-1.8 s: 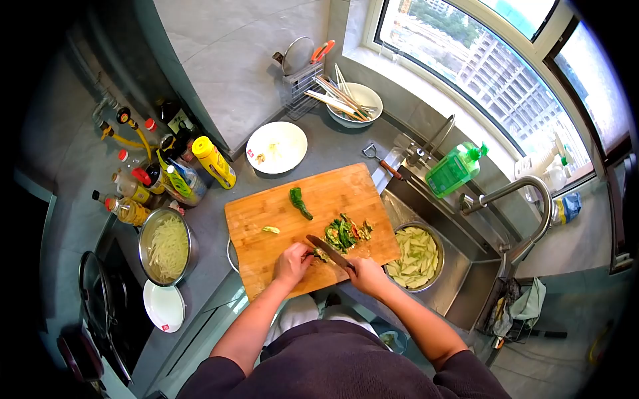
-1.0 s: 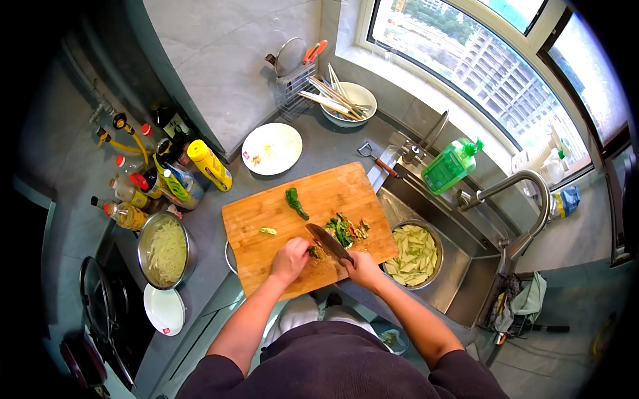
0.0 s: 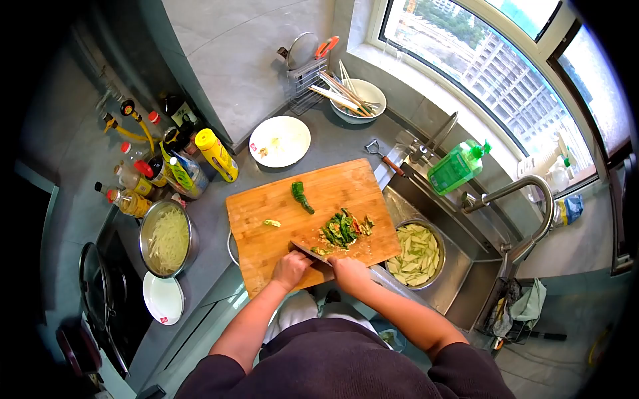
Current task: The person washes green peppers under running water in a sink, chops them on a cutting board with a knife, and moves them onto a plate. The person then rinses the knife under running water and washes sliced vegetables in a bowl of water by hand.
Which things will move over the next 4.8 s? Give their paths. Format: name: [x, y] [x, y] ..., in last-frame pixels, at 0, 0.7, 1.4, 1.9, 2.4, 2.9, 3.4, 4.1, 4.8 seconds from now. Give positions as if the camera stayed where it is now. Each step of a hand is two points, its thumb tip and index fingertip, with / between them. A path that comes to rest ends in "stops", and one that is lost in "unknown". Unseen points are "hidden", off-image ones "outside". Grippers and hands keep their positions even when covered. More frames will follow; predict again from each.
cleaver with dark handle: [315, 258] [326, 250] [318, 261] [310, 256] [327, 253] [337, 238] [340, 241] [338, 247] [326, 259]
green pepper: [301, 197] [301, 197] [301, 197] [301, 197] [301, 197] [301, 197] [310, 219] [313, 248] [309, 251]
left hand: [305, 264]/[312, 261] [304, 255]/[305, 252] [299, 260]/[300, 261] [300, 261]/[301, 260] [296, 252]/[302, 248] [297, 212]/[295, 190] [304, 229]/[302, 214] [304, 251]/[308, 243] [306, 256]/[308, 255]
right hand: [337, 270]/[334, 265] [342, 267]/[344, 266] [341, 272]/[340, 270] [336, 267]/[332, 264] [345, 268]/[347, 268] [352, 258]/[353, 258] [354, 261]/[354, 258] [354, 266]/[353, 262] [352, 271]/[351, 267]

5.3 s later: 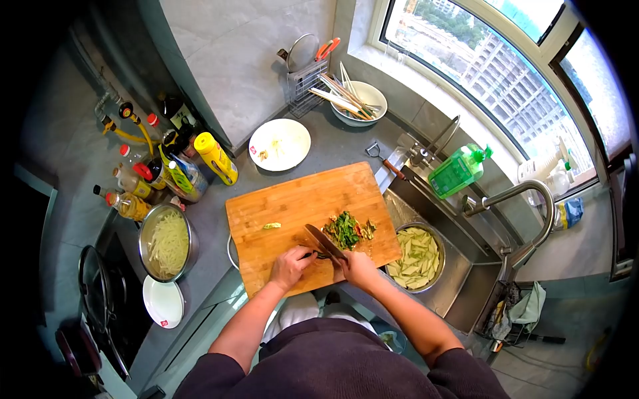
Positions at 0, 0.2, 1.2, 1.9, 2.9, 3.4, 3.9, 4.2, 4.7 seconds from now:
cleaver with dark handle: [326, 243] [325, 263] [322, 265] [323, 253] [322, 243] [316, 267] [314, 249] [318, 270] [318, 249]
green pepper: [316, 255] [309, 256] [310, 256] [312, 257] [309, 258] [300, 259] stops
left hand: [307, 262]/[315, 256] [305, 263]/[312, 258] [305, 260]/[308, 259] [306, 262]/[310, 259] [302, 266]/[307, 260] [298, 264]/[299, 265] stops
right hand: [342, 261]/[340, 258] [346, 272]/[346, 270] [343, 277]/[340, 272] [343, 271]/[343, 269] [334, 260]/[336, 262] [341, 276]/[340, 275] [328, 264]/[326, 260] [341, 278]/[340, 276] [332, 267]/[335, 267]

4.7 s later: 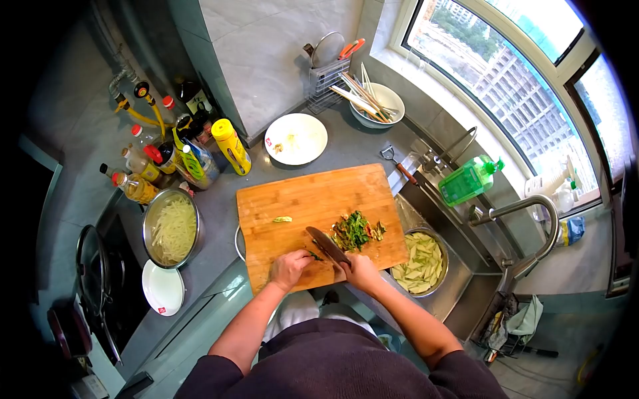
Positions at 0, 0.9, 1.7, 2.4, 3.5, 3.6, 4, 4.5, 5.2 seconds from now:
cleaver with dark handle: [329, 246] [393, 233] [394, 243] [380, 240] [350, 195] [344, 173] [331, 142] [317, 141] [347, 143]
pile of chopped green peppers: [354, 231] [354, 231] [350, 235] [353, 231] [340, 169] [335, 150] [325, 129] [309, 130] [312, 134]
left hand: [306, 262]/[311, 259] [315, 243]/[320, 241] [328, 248]/[327, 232] [352, 240]/[334, 217] [351, 172]/[345, 155] [344, 153]/[339, 136] [331, 129]/[327, 119] [313, 129]/[310, 118] [321, 136]/[317, 120]
right hand: [342, 265]/[344, 265] [398, 256]/[396, 249] [393, 258]/[395, 263] [382, 249]/[384, 259] [341, 199]/[342, 204] [335, 177]/[335, 182] [323, 148]/[325, 150] [312, 148]/[313, 151] [344, 155]/[345, 158]

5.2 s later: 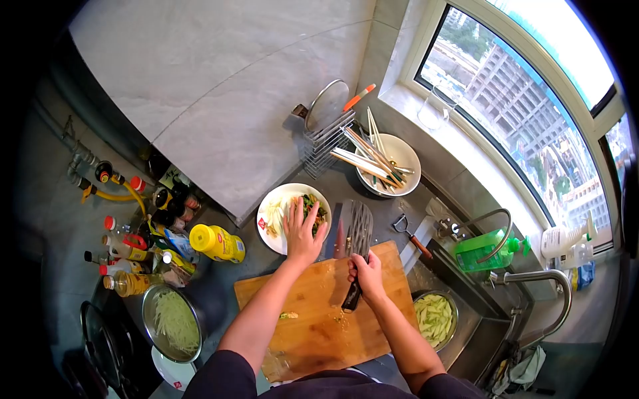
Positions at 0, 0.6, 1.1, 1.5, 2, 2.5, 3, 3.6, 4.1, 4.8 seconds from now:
cleaver with dark handle: [356, 236] [393, 302] [381, 330] [335, 338] [320, 347] [396, 383] outside outside outside [484, 353]
small pale green pepper scrap: [289, 315] [289, 315] [309, 323] [309, 326] hidden hidden hidden hidden hidden hidden
left hand: [324, 225]/[318, 204] [295, 322]/[283, 304] [307, 340]/[298, 323] [302, 340]/[290, 322] [319, 347]/[314, 328] [397, 389]/[410, 374] outside outside outside [480, 339]/[491, 326]
right hand: [354, 253]/[354, 257] [399, 315]/[400, 322] [384, 341]/[385, 347] [336, 351]/[336, 356] [315, 359]/[314, 366] [381, 392]/[377, 395] outside outside outside [476, 360]/[475, 361]

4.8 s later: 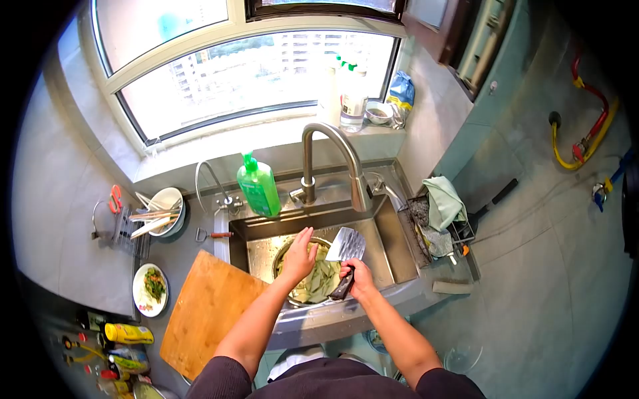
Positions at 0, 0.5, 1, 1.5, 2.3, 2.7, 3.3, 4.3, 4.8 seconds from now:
cleaver with dark handle: [346, 248] [328, 223] [338, 229] [332, 226] [339, 230] [377, 240] [366, 233] [365, 242] [371, 234]
left hand: [316, 245]/[311, 228] [301, 212]/[304, 199] [298, 207]/[299, 205] [300, 209]/[300, 200] [307, 229]/[316, 213] [370, 264]/[382, 248] [340, 252]/[341, 225] [342, 250]/[351, 221] [356, 267]/[374, 245]
right hand: [346, 261]/[347, 261] [326, 237]/[326, 239] [335, 245]/[338, 246] [329, 241]/[331, 240] [335, 247]/[337, 243] [380, 265]/[378, 258] [374, 263]/[371, 247] [378, 266]/[374, 256] [376, 253]/[373, 250]

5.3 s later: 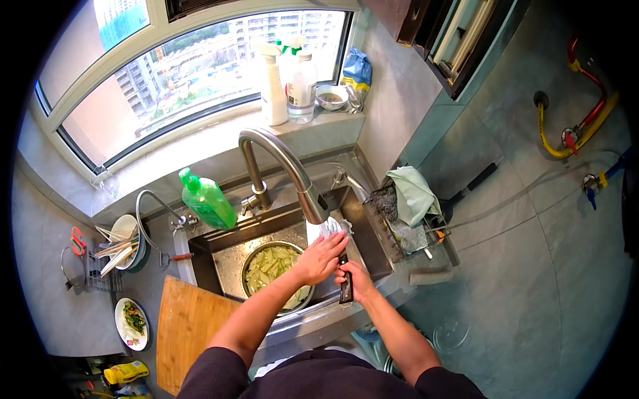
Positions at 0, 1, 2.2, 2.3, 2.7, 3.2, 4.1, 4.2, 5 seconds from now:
cleaver with dark handle: [332, 236] [299, 247] [217, 291] [198, 305] [140, 326] [128, 311] stops
left hand: [336, 260]/[345, 237] [256, 235]/[238, 220] [229, 297]/[238, 303] [208, 311]/[218, 315] [148, 344]/[153, 339] [137, 344]/[141, 341] [148, 337]/[149, 335] [161, 333]/[158, 336] [269, 304]/[269, 290]
right hand: [341, 267]/[338, 262] [291, 254]/[289, 249] [247, 323]/[225, 302] [231, 338]/[205, 317] [168, 355]/[148, 338] [148, 324]/[133, 315] [145, 305]/[131, 297] [165, 311]/[155, 304] [299, 291]/[298, 272]

